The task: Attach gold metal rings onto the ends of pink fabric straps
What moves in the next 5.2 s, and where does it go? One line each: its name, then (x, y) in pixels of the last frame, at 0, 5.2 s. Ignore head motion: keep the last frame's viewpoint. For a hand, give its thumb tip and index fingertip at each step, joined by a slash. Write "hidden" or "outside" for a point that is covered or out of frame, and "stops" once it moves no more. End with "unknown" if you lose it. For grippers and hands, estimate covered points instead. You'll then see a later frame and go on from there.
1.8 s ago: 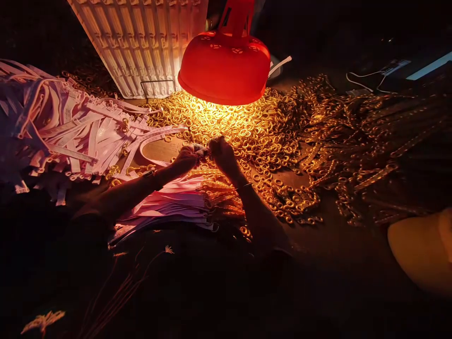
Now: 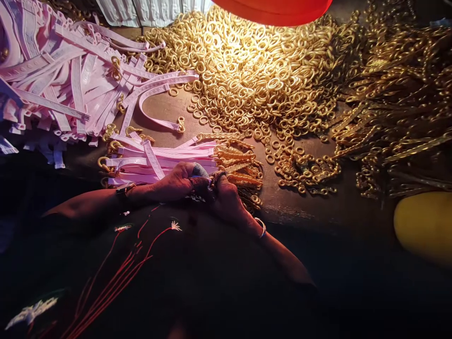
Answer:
pink fabric strap: (158, 171) (202, 114)
gold metal ring chain: (213, 180) (226, 109)
left hand: (218, 185)/(206, 186) (207, 119)/(209, 117)
right hand: (202, 187)/(211, 186) (226, 93)/(223, 107)

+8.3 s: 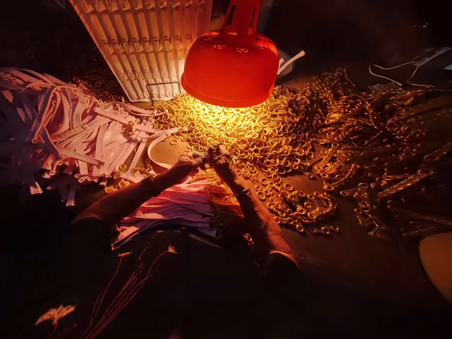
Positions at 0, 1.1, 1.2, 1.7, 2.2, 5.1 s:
pink fabric strap: (192, 163) (152, 206) (153, 206) (152, 208) (152, 208) hidden
gold metal ring chain: (207, 158) (200, 220) (201, 219) (200, 222) (199, 221) hidden
left hand: (209, 161)/(202, 165) (202, 223)/(194, 227) (203, 224)/(195, 230) (201, 225)/(191, 227) (202, 228)/(192, 231) (170, 141)/(173, 149)
right hand: (205, 146)/(209, 156) (188, 229)/(195, 226) (185, 233)/(194, 227) (189, 228)/(197, 224) (183, 236)/(195, 229) unknown

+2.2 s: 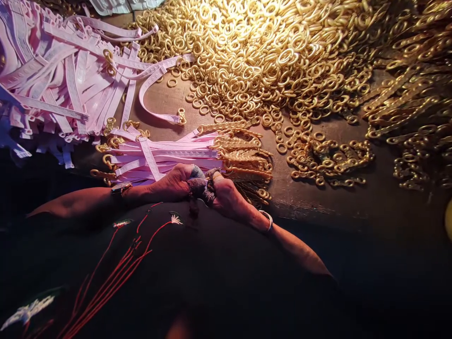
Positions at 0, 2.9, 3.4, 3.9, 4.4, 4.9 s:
pink fabric strap with gold clasp: (141, 92) (143, 108) (151, 115) (180, 118) (139, 102) (158, 97)
left hand: (214, 187)/(202, 189) (164, 76)/(170, 89) (159, 91)/(154, 87) (197, 110)/(194, 103) (149, 55)/(144, 62) (177, 89)/(179, 86)

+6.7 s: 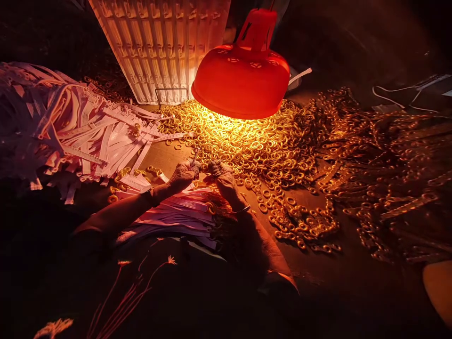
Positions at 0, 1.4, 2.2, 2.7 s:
pink fabric strap with gold clasp: (184, 174) (196, 165) stops
gold metal ring chain: (205, 169) (224, 163) (219, 167) (217, 164)
left hand: (205, 168)/(199, 173) (218, 157)/(212, 163) (221, 167)/(210, 170) (226, 165)/(214, 171)
right hand: (209, 162)/(203, 169) (222, 159)/(224, 165) unknown

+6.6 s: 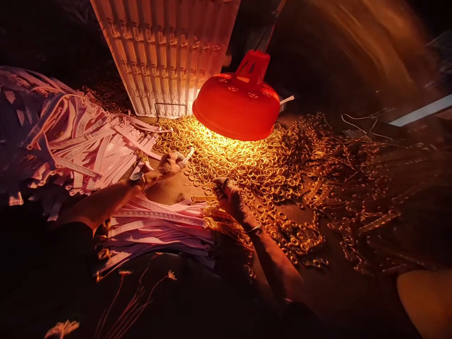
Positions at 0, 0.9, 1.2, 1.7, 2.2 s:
pink fabric strap: (177, 165) (182, 174) (178, 173) (182, 170) (191, 176)
left hand: (186, 165)/(184, 164) (193, 179)/(186, 178) (192, 175)/(186, 175) (190, 175)/(188, 174) (202, 182)/(199, 185)
right hand: (216, 186)/(213, 185) (215, 152)/(215, 153) (214, 145)/(214, 145) (216, 145)/(215, 149) unknown

